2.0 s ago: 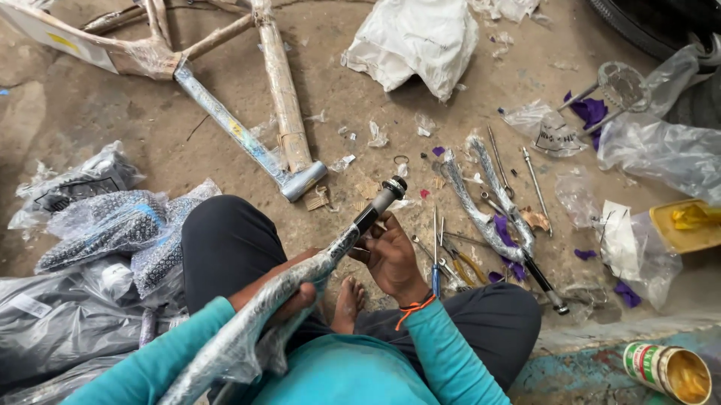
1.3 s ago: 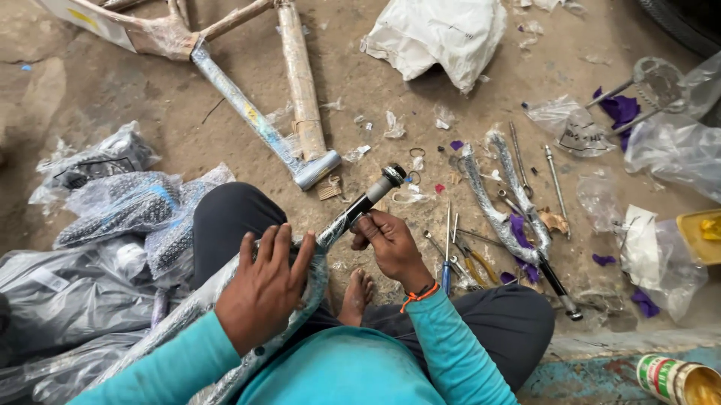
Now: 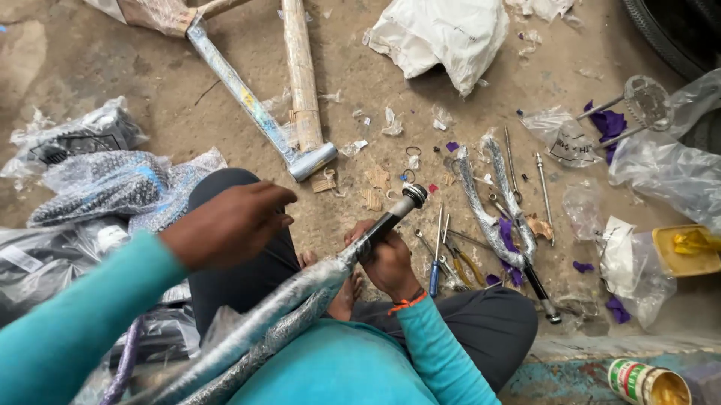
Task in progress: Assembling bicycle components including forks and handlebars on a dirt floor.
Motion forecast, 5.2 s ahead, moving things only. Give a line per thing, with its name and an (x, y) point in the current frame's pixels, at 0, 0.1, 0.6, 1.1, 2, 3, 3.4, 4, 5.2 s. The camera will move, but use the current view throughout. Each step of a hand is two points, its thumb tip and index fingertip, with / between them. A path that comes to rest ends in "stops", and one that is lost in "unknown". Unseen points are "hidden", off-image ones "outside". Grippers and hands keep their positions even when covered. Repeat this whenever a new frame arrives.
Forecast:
plastic-wrapped bicycle fork with black steerer tube: (295, 295) (287, 298) (247, 297) (272, 291) (240, 309) (282, 294) (312, 315) (312, 319) (321, 295)
left hand: (286, 241)/(305, 206) (294, 282)/(307, 227) (278, 262)/(282, 238) (320, 301)/(330, 269) (269, 279)/(284, 230) (314, 268)/(312, 250) (357, 322)/(330, 248) (355, 329)/(341, 269) (356, 254)/(391, 220)
right hand: (366, 242)/(360, 236) (363, 257)/(350, 239) (327, 257)/(325, 251) (356, 241)/(349, 224) (335, 251)/(329, 247) (342, 247)/(347, 253) (356, 257)/(345, 259) (363, 268)/(353, 271) (491, 216)/(500, 198)

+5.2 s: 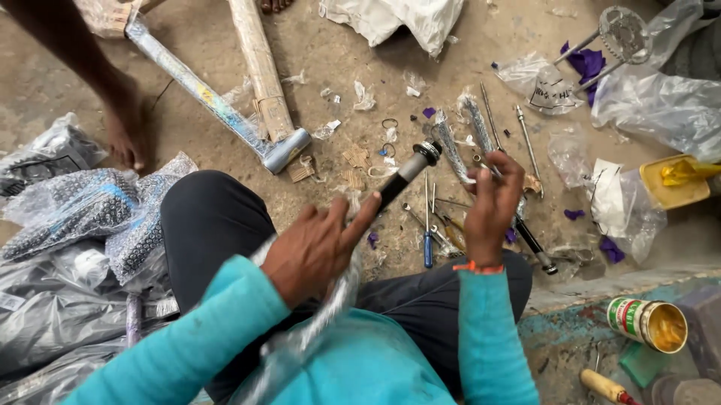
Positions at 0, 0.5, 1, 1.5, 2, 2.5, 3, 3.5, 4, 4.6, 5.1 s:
plastic-wrapped bicycle fork with black steerer tube: (310, 281) (300, 286) (310, 286) (308, 284) (308, 286) (304, 293) (305, 294) (306, 279) (273, 288) (302, 297) (314, 295)
left hand: (340, 234)/(371, 195) (318, 243)/(315, 232) (324, 231)/(321, 209) (322, 238)/(318, 213) (321, 233)/(318, 215) (323, 240)/(323, 222) (324, 241)/(326, 222) (330, 248)/(313, 231) (308, 262)/(315, 249) (356, 293)/(365, 289) (358, 258)/(358, 262)
right hand: (473, 176)/(479, 156) (361, 232)/(366, 207) (370, 230)/(369, 230) (374, 231)/(372, 232) (366, 246)/(366, 240) (361, 249)/(369, 248) (362, 264)/(372, 262) (413, 249)/(417, 216) (399, 212)/(398, 190) (368, 256)/(352, 236) (368, 256)/(365, 252)

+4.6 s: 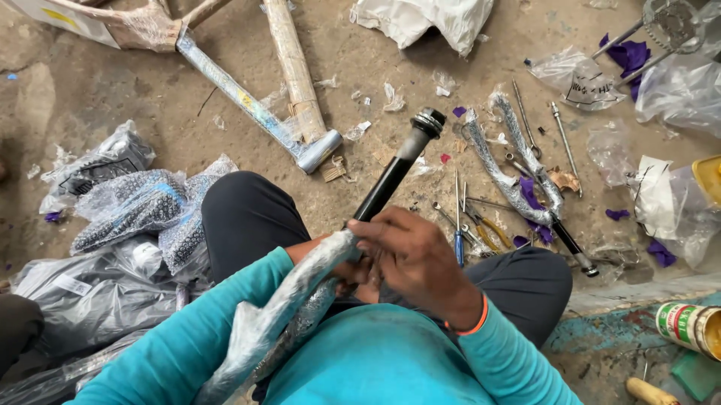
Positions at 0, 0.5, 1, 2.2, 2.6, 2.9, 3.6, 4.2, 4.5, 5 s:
plastic-wrapped bicycle fork with black steerer tube: (304, 283) (318, 283) (317, 279) (304, 269) (301, 243) (314, 232) (497, 196) (452, 105) (358, 188) (289, 264)
left hand: (361, 283)/(371, 279) (364, 249)/(365, 252) (356, 256)/(351, 215) (340, 244)/(330, 194) (326, 269)/(368, 233) (352, 264)/(405, 258) (388, 245)/(382, 224) (466, 78)/(457, 37) (363, 184)/(356, 156) (290, 260)/(269, 247)
right hand: (367, 244)/(350, 223) (372, 246)/(369, 242) (370, 252)/(364, 245) (364, 257)/(354, 244) (507, 245)/(447, 221) (435, 312)/(444, 252) (512, 301)/(532, 314) (443, 213)/(461, 193) (376, 193)/(397, 197) (323, 265)/(334, 260)

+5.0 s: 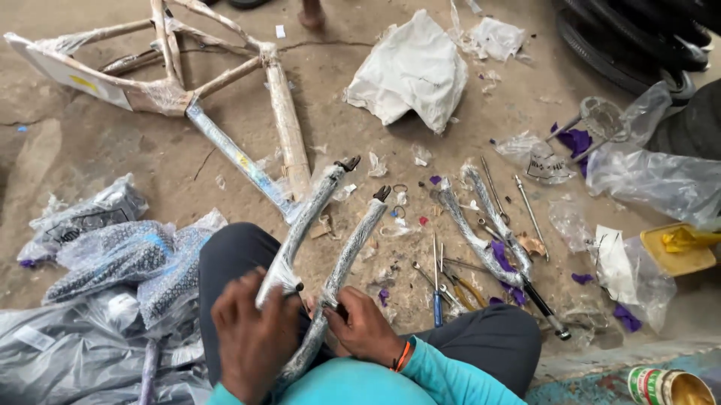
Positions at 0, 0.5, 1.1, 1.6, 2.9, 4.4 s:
plastic-wrapped bicycle fork with black steerer tube: (295, 309) (301, 293) (305, 291) (305, 286) (316, 254) (330, 280)
left hand: (299, 304)/(281, 291) (328, 317)/(334, 304) (334, 303)/(327, 287) (334, 301)/(344, 284) unknown
right hand: (326, 312)/(336, 308) (338, 305)/(346, 301) (341, 301)/(345, 289) (347, 300)/(346, 299) (329, 314)/(329, 309) (369, 325)/(388, 327)

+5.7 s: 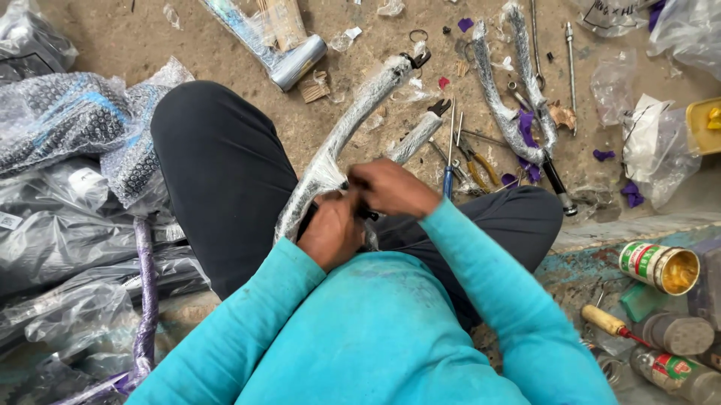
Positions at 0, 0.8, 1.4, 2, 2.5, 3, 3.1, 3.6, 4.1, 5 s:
plastic-wrapped bicycle fork with black steerer tube: (338, 191) (367, 188) (358, 197) (348, 195) (356, 189) (346, 188) (353, 188) (352, 197) (356, 203) (357, 207)
left hand: (362, 226)/(356, 193) (348, 206)/(343, 161) (344, 183)/(352, 147) (387, 138)/(374, 127) (389, 126)/(376, 125) (367, 140)/(347, 109) (371, 165)/(351, 127) (350, 220)/(367, 181) (346, 218)/(363, 212) (345, 227)/(366, 222)
right hand: (363, 194)/(354, 184) (353, 192)/(353, 150) (347, 202)/(351, 150) (346, 208)/(349, 184) (337, 202)/(337, 197) (392, 210)/(390, 169) (386, 204)/(382, 167) (368, 182)/(363, 190) (374, 202)/(366, 201) (370, 220)/(356, 196)

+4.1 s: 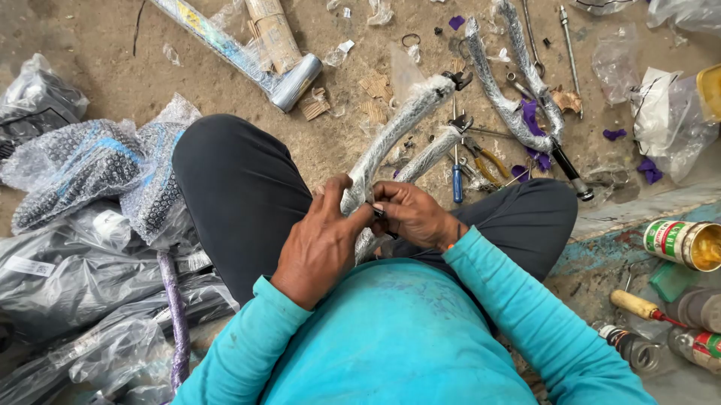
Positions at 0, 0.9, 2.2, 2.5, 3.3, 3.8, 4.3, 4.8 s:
plastic-wrapped bicycle fork with black steerer tube: (360, 208) (362, 212) (360, 213) (360, 209) (349, 208) (347, 213) (343, 209) (341, 210)
left hand: (352, 225)/(368, 216) (352, 234)/(373, 226) (356, 215)/(336, 191) (359, 216)/(341, 197) (359, 212)/(358, 193) (353, 210)/(351, 193) (339, 203)/(351, 185) (339, 200)/(346, 186)
right hand: (379, 204)/(371, 205) (378, 222)/(360, 201) (368, 215)/(376, 207) (366, 215)/(363, 210) (385, 232)/(385, 217) (365, 243)/(362, 211) (366, 211)/(372, 202) (376, 227)/(392, 215)

